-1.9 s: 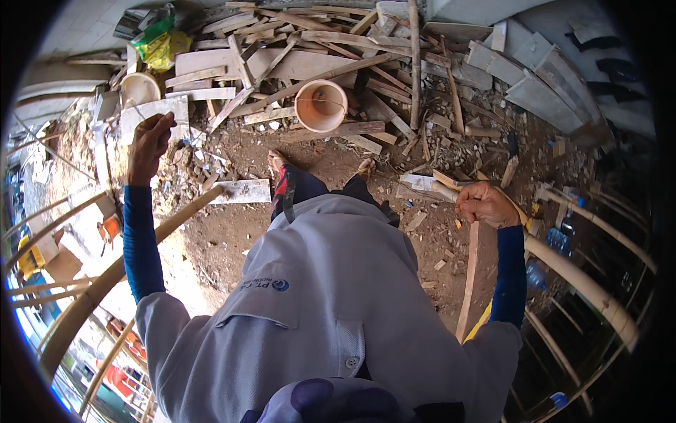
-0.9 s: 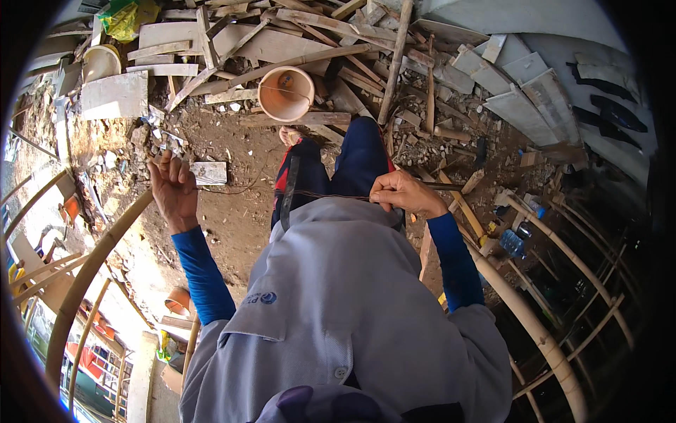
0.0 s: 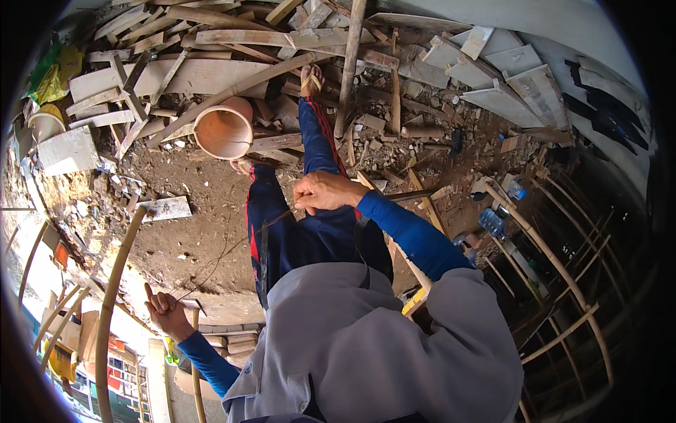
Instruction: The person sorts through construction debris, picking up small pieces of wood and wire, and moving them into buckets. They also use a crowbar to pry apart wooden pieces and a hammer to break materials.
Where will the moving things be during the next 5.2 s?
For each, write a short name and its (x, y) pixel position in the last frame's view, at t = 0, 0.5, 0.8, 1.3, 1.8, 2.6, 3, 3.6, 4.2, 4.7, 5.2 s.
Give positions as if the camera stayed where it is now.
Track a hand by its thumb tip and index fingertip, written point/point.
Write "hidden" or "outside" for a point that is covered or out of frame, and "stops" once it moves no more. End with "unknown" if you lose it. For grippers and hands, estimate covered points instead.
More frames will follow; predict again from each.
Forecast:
bunch of thin tie wire: (235, 246) (209, 222) hidden hidden hidden hidden hidden (244, 230) (248, 241) (231, 276) (214, 307)
left hand: (143, 301)/(147, 281) (108, 268)/(113, 260) (102, 240)/(106, 241) (208, 247)/(210, 255) (235, 251)/(239, 262) (288, 238)/(298, 243) (274, 225)/(284, 230) (223, 223)/(226, 222) (233, 238)/(234, 235) (226, 256)/(227, 257) (207, 287)/(208, 287)
right hand: (297, 208)/(304, 208) (338, 95)/(337, 97) (359, 127)/(358, 130) (387, 89)/(386, 90) (365, 117)/(367, 117) (288, 28)/(290, 28) (294, 23)/(295, 25) (264, 231)/(266, 232) (266, 245)/(272, 253) (268, 264)/(270, 273) (236, 259)/(239, 255)

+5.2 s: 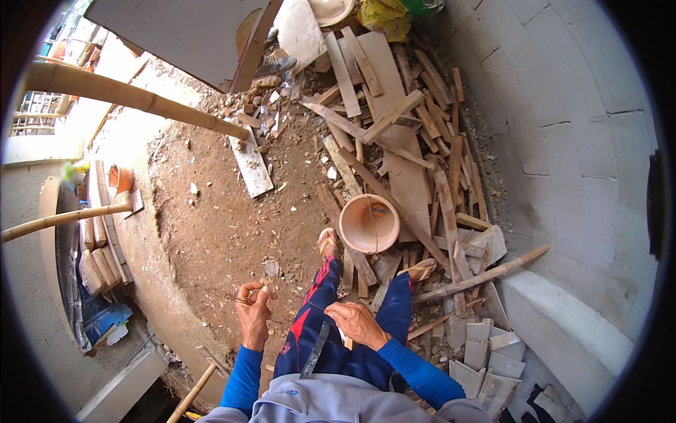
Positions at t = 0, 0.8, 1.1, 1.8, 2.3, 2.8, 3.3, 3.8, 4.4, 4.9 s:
bunch of thin tie wire: (241, 300) (239, 255) (254, 274) (328, 328) (315, 325) (312, 326) (270, 312) (205, 293) (252, 310) (236, 345)
left hand: (266, 287)/(261, 286) (245, 229)/(244, 222) (260, 228)/(260, 224) (331, 269)/(340, 241) (303, 218)/(306, 222) (280, 226)/(299, 215) (272, 278)/(272, 265) (229, 281)/(230, 274) (254, 273)/(252, 265) (220, 330)/(221, 325)
right hand: (330, 314)/(330, 313) (327, 317)/(320, 318) (326, 346)/(322, 340) (362, 379)/(351, 372) (357, 380)/(344, 380) (400, 333)/(386, 330) (353, 332)/(349, 324) (314, 340)/(307, 334) (343, 349)/(325, 349) (274, 347)/(267, 339)

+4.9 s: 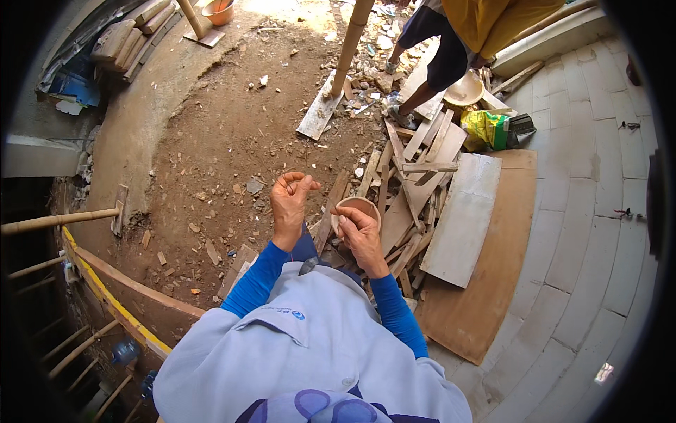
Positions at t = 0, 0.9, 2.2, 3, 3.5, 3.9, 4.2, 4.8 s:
bunch of thin tie wire: (301, 196) (182, 122) outside (271, 1) (322, 39) (302, 29) (274, 13) outside
left hand: (308, 176)/(304, 174) (166, 101)/(175, 97) outside outside (338, 4)/(342, 15) outside/(314, 6) outside/(284, 4) outside
right hand: (341, 217)/(333, 210) (210, 123)/(205, 130) outside (268, 28)/(270, 27) (321, 89)/(324, 89) (315, 83)/(318, 84) (279, 32)/(300, 18) outside

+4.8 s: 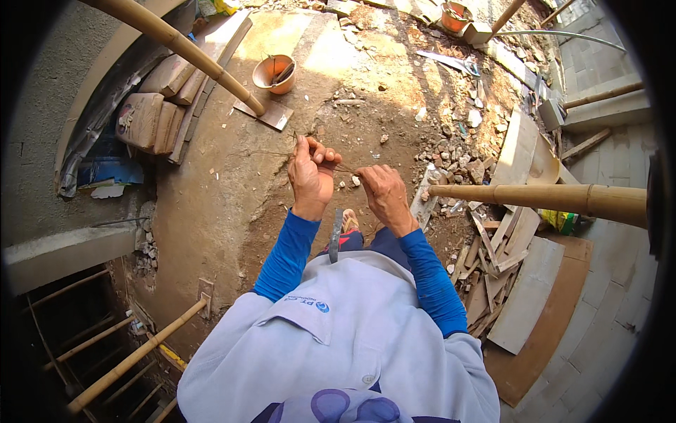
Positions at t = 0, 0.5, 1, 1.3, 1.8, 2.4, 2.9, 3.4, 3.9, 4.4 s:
bunch of thin tie wire: (330, 165) (304, 102) (353, 12) outside outside outside (465, 18) hidden hidden hidden
left hand: (297, 135)/(314, 143) (275, 63)/(286, 86) outside outside outside outside (433, 5)/(436, 9) (449, 8)/(436, 15) (428, 6)/(428, 18) outside/(441, 11)
right hand: (363, 179)/(361, 172) (329, 122)/(327, 115) (369, 35)/(369, 32) (367, 19)/(368, 15) (384, 14)/(379, 15) (451, 1)/(450, 2) (493, 28)/(492, 29) (459, 27)/(456, 35) outside (480, 37)/(482, 45)

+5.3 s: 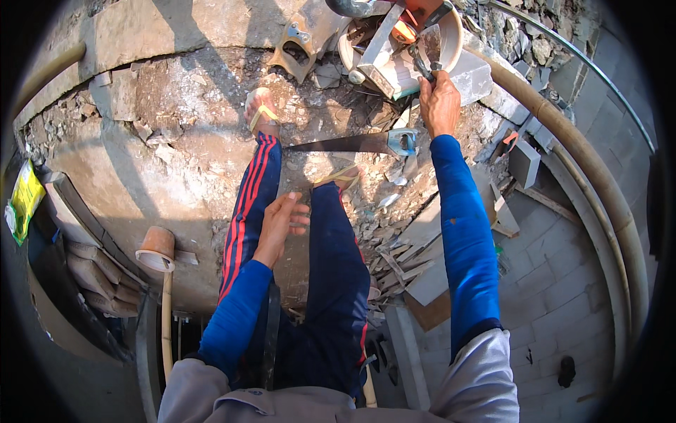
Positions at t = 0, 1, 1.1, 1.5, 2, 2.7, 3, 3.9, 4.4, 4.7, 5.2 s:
metal try square: (380, 44) (380, 44) (380, 44) (416, 56) (414, 61) (398, 66) (398, 66) (398, 66) (398, 66) (398, 66) hidden
metal pincers: (425, 63) (432, 81) (432, 81) (432, 81) (432, 81) (432, 81) (432, 81) hidden hidden hidden hidden
short wooden batten: hidden hidden hidden hidden hidden hidden outside outside outside outside (177, 363)
left hand: (293, 193)/(302, 196) (293, 187)/(302, 191) (293, 187)/(302, 191) (292, 186)/(303, 190) (290, 186)/(301, 190) (259, 178)/(298, 168) (213, 168)/(276, 151) (196, 180)/(207, 167) (206, 188)/(196, 172) (239, 194)/(225, 174) (261, 287)/(323, 255)
right hand: (425, 79)/(435, 76) (383, 93)/(396, 74) (382, 91)/(389, 69) (406, 109)/(413, 98) (414, 114)/(414, 103) (267, 229)/(268, 181) (348, 138)/(357, 125) outside outside outside (247, 200)/(233, 193)

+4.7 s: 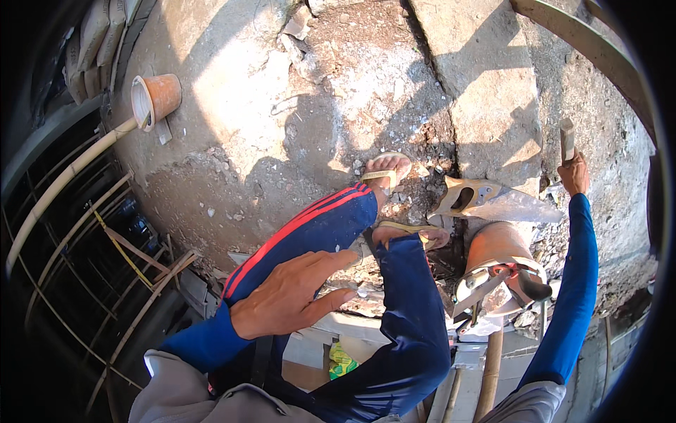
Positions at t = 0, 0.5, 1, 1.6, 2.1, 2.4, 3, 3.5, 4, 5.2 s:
orange bucket holding a hammer: (156, 99) (156, 99) (156, 99) (156, 99) (152, 98) (167, 92) (157, 136) (165, 224) (190, 258) (190, 273)
short wooden batten: (567, 143) outside (121, 355) (183, 332) hidden hidden hidden hidden hidden (171, 279)
left hand: (349, 297)/(350, 256) (332, 413)/(369, 401) (188, 367)/(203, 356) (152, 211)/(155, 209) (123, 152)/(122, 140) (131, 120)/(130, 103) (133, 157)/(135, 157) (151, 239)/(150, 236) (181, 264)/(181, 262) (177, 268)/(180, 261)
right hand: (562, 163)/(567, 151) (388, 356)/(387, 344) (237, 340)/(222, 320) (222, 311)/(235, 314) (190, 298)/(202, 300) (169, 269)/(181, 272) (155, 262)/(166, 262) (143, 254)/(146, 251) (114, 238)/(114, 236) (171, 277)/(176, 276)

